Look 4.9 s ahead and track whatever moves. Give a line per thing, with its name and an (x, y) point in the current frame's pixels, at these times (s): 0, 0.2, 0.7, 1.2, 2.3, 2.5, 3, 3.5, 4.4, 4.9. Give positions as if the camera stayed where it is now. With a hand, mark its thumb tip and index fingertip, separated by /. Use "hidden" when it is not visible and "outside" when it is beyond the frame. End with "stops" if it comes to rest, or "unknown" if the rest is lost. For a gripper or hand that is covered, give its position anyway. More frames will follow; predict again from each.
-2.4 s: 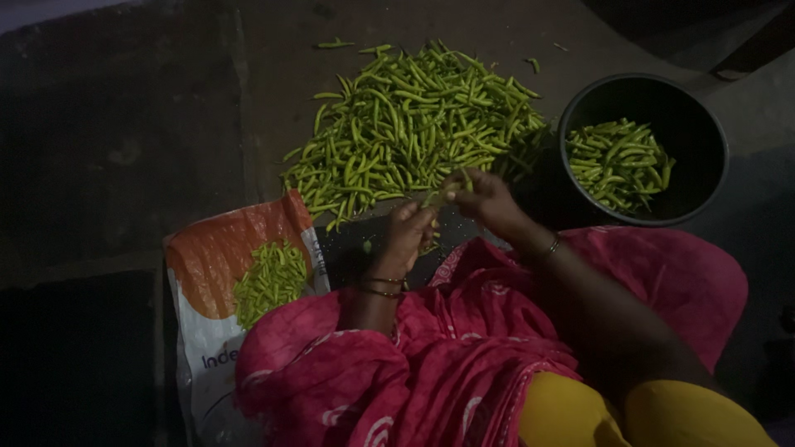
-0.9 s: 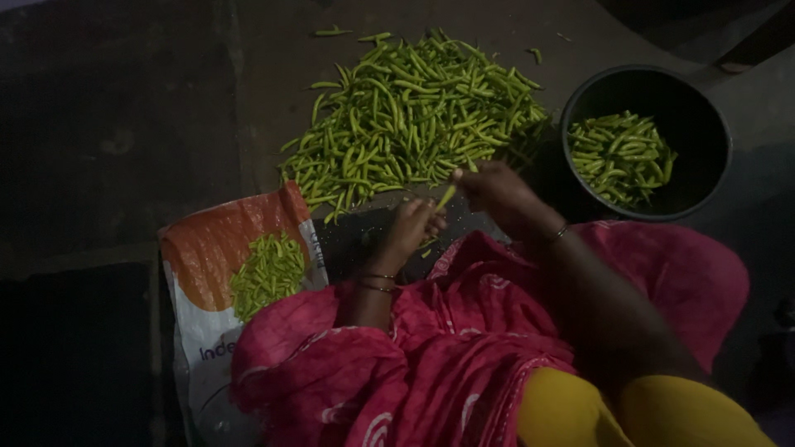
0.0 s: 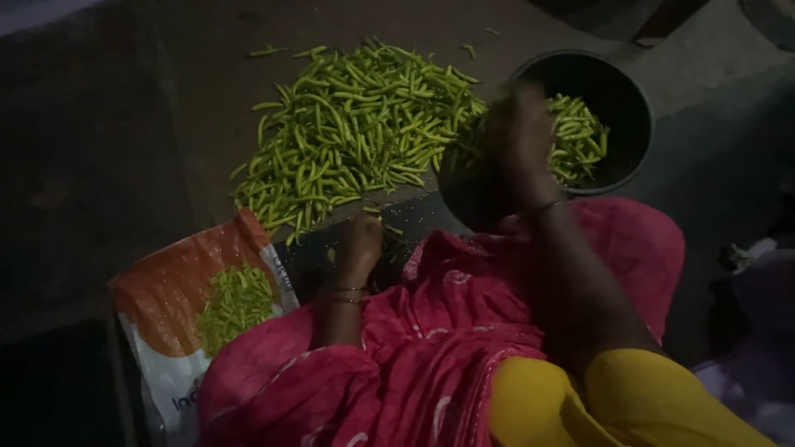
green chili: hidden hidden (401, 200) (398, 184) hidden hidden hidden hidden hidden hidden
green chili: hidden hidden hidden hidden (361, 210) (376, 200) hidden hidden hidden hidden
left hand: (377, 219)/(375, 219) (376, 214)/(360, 197) (390, 205)/(404, 209) (391, 205)/(393, 225) (352, 198)/(363, 195) (363, 200)/(374, 192) (357, 210)/(354, 203) (375, 228)/(376, 222) (366, 231)/(366, 224) (325, 187)/(340, 178)
right hand: (498, 109)/(506, 93) (505, 114)/(519, 106) (405, 172)/(400, 174) (398, 190)/(392, 187) (374, 208)/(380, 200) (371, 214)/(379, 210) (498, 110)/(506, 102) (451, 185)/(455, 183) (426, 156)/(425, 158) (346, 226)/(330, 203)

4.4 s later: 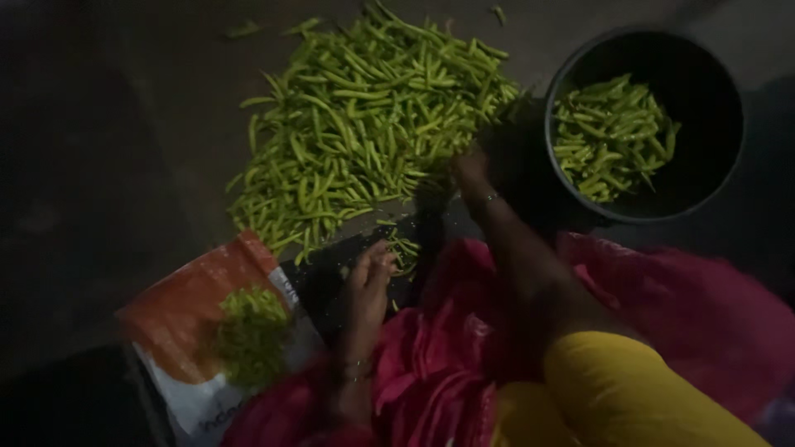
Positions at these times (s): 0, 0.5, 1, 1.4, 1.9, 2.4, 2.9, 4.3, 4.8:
handful of green chilies: hidden hidden (348, 265) (375, 272) (376, 242) (369, 217) (386, 262) (346, 239) (339, 242)
green chili: hidden hidden hidden hidden hidden hidden hidden (399, 238) (391, 222)
left hand: (384, 258)/(384, 242) (335, 226)/(352, 208) (307, 244)/(315, 241) (385, 246)/(400, 234) (396, 235)/(401, 226) (388, 223)/(396, 228) (384, 230)/(384, 217) (372, 234)/(372, 231) (370, 233)/(375, 231)
right hand: (449, 148)/(447, 150) (362, 261)/(342, 234) (405, 232)/(388, 220) (410, 195)/(394, 188) (412, 207)/(400, 192) (409, 278)/(395, 270) (585, 102)/(614, 57) (424, 238)/(422, 228) (435, 199)/(431, 204)

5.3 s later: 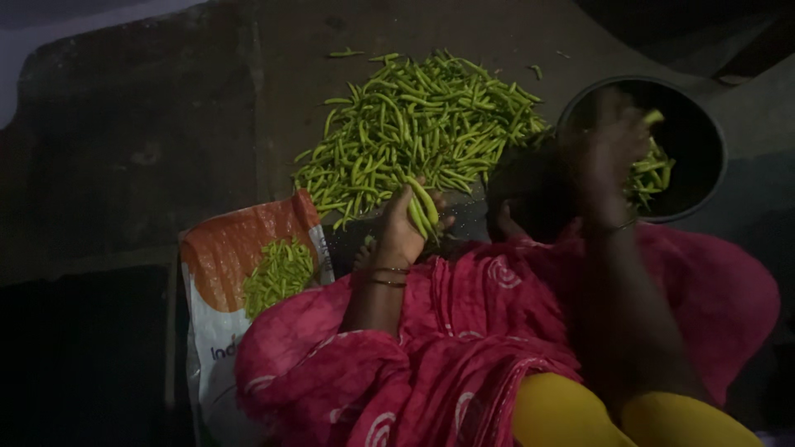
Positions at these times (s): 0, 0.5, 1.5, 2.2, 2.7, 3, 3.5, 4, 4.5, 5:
handful of green chilies: (420, 211) (419, 226) hidden (421, 223) (395, 202) hidden hidden hidden hidden hidden
green chili: hidden (429, 191) (437, 205) hidden hidden hidden hidden hidden hidden hidden
green chili: hidden hidden hidden hidden (427, 207) (444, 207) hidden hidden hidden hidden
green chili: hidden hidden hidden hidden hidden hidden hidden (416, 215) (445, 205) hidden
left hand: (405, 189)/(420, 181) (417, 193)/(423, 184) (439, 206)/(438, 198) (413, 194)/(419, 187) (416, 195)/(416, 191) (443, 206)/(440, 201) (402, 188)/(401, 188) (388, 186)/(422, 180) (429, 200)/(446, 210) (429, 212)/(434, 221)
right hand: (582, 112)/(600, 104) (438, 206)/(441, 204) (449, 200)/(451, 204) (452, 207)/(451, 203) (437, 216)/(435, 219) (447, 205)/(448, 199) (455, 189)/(454, 201) (573, 125)/(583, 117) (457, 190)/(450, 182) (435, 218)/(434, 210)

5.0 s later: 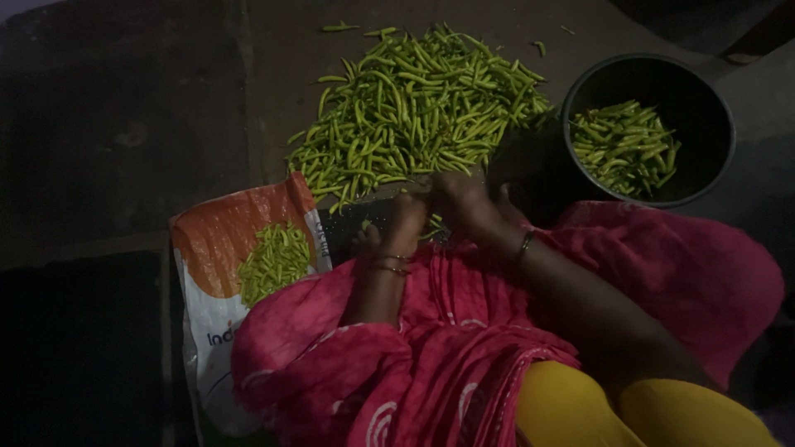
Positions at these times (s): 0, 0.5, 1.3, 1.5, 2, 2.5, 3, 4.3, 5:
handful of green chilies: hidden hidden hidden hidden hidden hidden (437, 136) (419, 198) (415, 179)
left hand: (426, 196)/(432, 205) (407, 194)/(410, 193) (415, 225)/(412, 225) (415, 232)/(412, 230) (416, 236)/(413, 234) (419, 234)/(414, 232) (419, 195)/(396, 176) (429, 175)/(433, 167) (432, 173)/(431, 175)
right hand: (434, 201)/(432, 194) (588, 90)/(603, 71) (447, 183)/(450, 173) (454, 185)/(457, 180) (479, 175)/(481, 170) (476, 183)/(476, 176) (427, 148)/(436, 160) (449, 179)/(452, 196) (444, 181)/(445, 180)

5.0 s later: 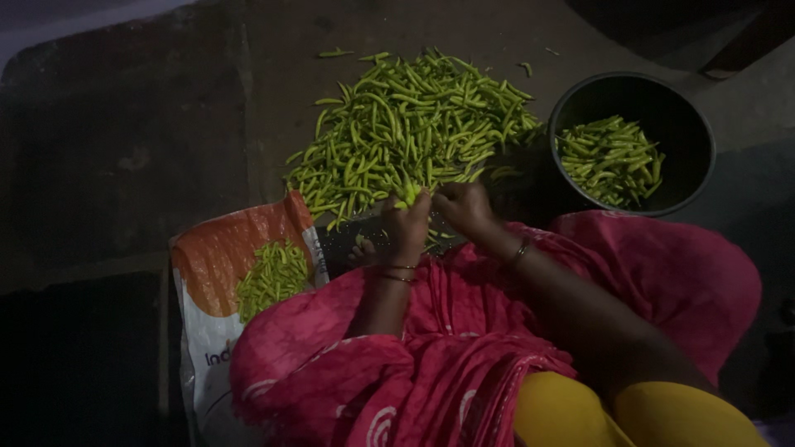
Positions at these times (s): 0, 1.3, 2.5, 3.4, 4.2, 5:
handful of green chilies: (407, 195) (422, 222) (425, 227) (419, 231) (422, 225) (419, 218)
left hand: (423, 189)/(423, 190) (436, 200)/(442, 202) (430, 197)/(436, 198) (430, 203)/(431, 212) (430, 192)/(429, 185) (407, 181)/(428, 186)
right hand: (436, 196)/(436, 195) (448, 165)/(450, 171) (438, 189)/(438, 200) (439, 183)/(439, 185) (467, 164)/(465, 162) (439, 189)/(437, 189)

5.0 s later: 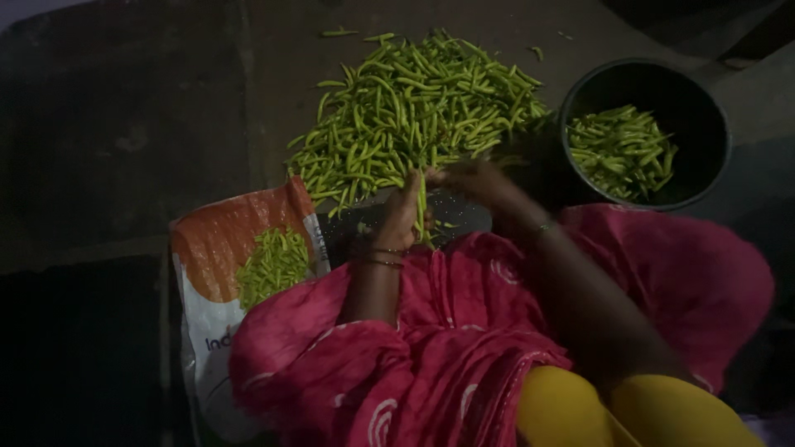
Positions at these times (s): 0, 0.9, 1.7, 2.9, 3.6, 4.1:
handful of green chilies: (421, 206) (418, 211) (417, 214) (412, 219) (397, 212) hidden
left hand: (410, 168)/(431, 174) (434, 190)/(440, 196) (407, 168)/(432, 173) (411, 177)/(418, 183) (395, 173)/(398, 169) (430, 194)/(432, 203)
right hand: (443, 177)/(441, 177) (451, 163)/(448, 159) (470, 162)/(467, 173) (493, 144)/(490, 138) (440, 197)/(441, 199) (445, 177)/(446, 181)

